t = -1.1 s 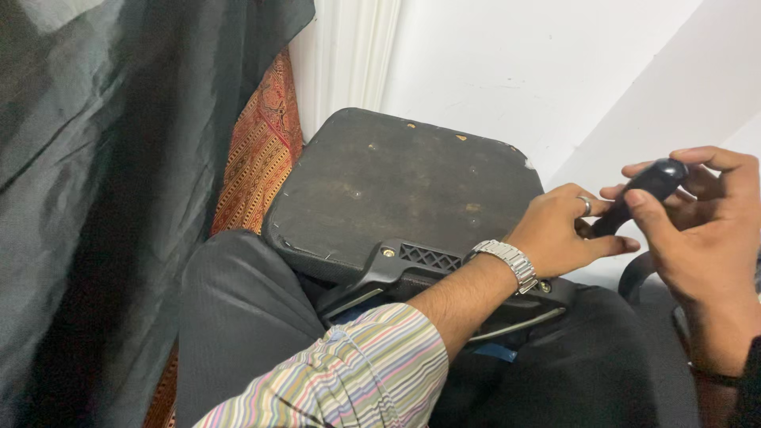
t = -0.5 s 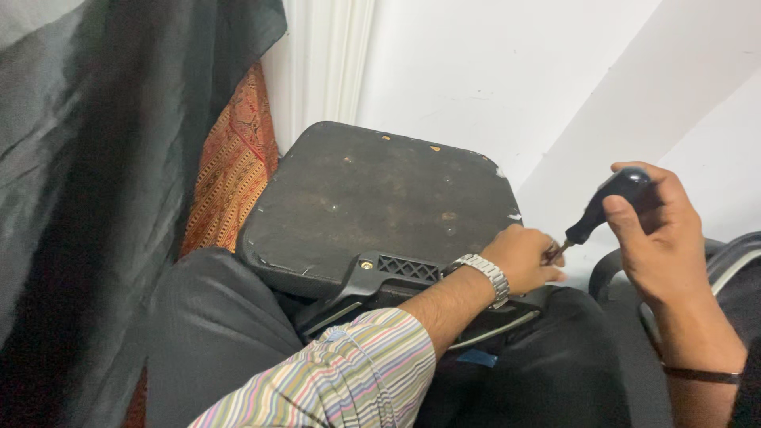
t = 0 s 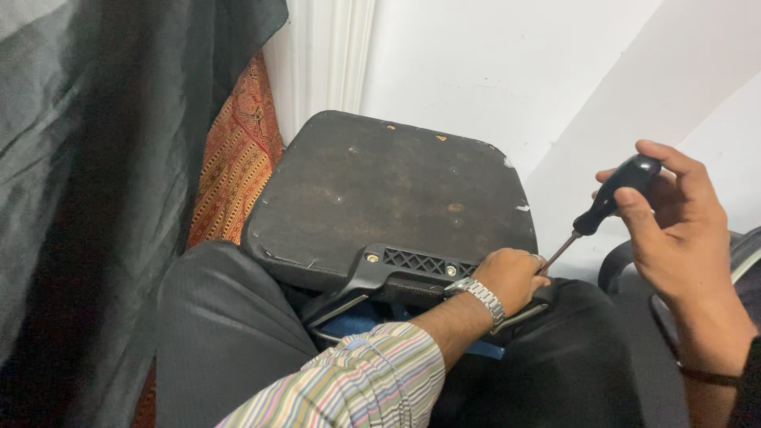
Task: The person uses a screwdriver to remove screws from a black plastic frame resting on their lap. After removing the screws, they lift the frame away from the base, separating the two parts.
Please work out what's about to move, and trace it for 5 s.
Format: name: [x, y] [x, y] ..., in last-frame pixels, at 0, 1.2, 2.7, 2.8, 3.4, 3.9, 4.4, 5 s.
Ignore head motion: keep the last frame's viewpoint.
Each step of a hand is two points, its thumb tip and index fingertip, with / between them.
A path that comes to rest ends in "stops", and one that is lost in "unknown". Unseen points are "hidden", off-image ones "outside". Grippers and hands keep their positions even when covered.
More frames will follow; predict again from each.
black-handled screwdriver: [598, 212] [593, 211] [602, 200] [603, 203] [599, 202] [597, 200] [599, 207] [605, 169]
left hand: [549, 281]/[542, 276] [543, 284]/[537, 281] [551, 265]/[547, 265] [549, 264]/[545, 267] [549, 261]/[548, 263] [547, 266]/[545, 271] [545, 267]/[544, 272] [574, 252]/[586, 246]
right hand: [616, 193]/[638, 146] [591, 182]/[635, 146] [619, 188]/[657, 129] [619, 187]/[659, 129] [609, 186]/[646, 127] [594, 188]/[639, 134] [601, 196]/[655, 147] [683, 263]/[725, 235]

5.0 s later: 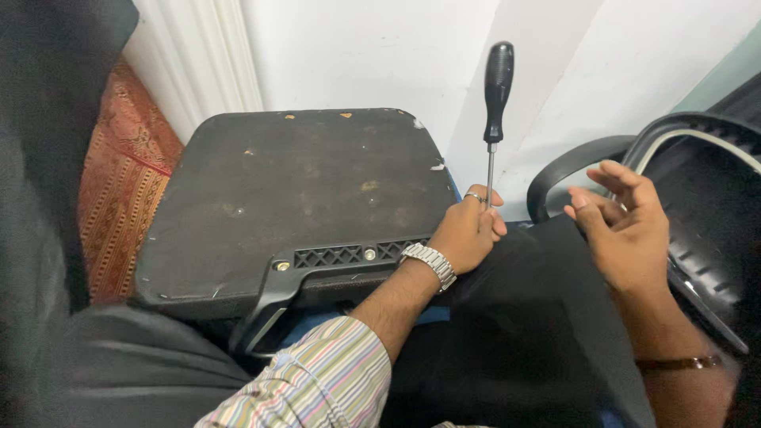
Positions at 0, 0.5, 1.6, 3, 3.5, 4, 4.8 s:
black-handled screwdriver: [493, 125] [518, 147] [485, 229] [280, 294] [263, 311] [218, 292] [150, 231]
black chair seat with attached armrest: [297, 204] [297, 204] [297, 204] [297, 220] [304, 229] [306, 220] [332, 240]
black plastic loop armrest with silver trim: [702, 220] [702, 220] [718, 248] [495, 156] [487, 180] [487, 176] [436, 215]
left hand: [486, 213]/[496, 203] [515, 221]/[515, 214] [487, 271]/[455, 299] [362, 289]/[321, 316] [361, 273]/[319, 319] [314, 268]/[276, 300] [209, 257]/[210, 267]
right hand: [578, 199]/[608, 163] [673, 246]/[697, 239] [748, 200]/outside [529, 112]/[554, 51] [502, 128]/[512, 68] [484, 122]/[494, 55] [447, 158]/[456, 108]

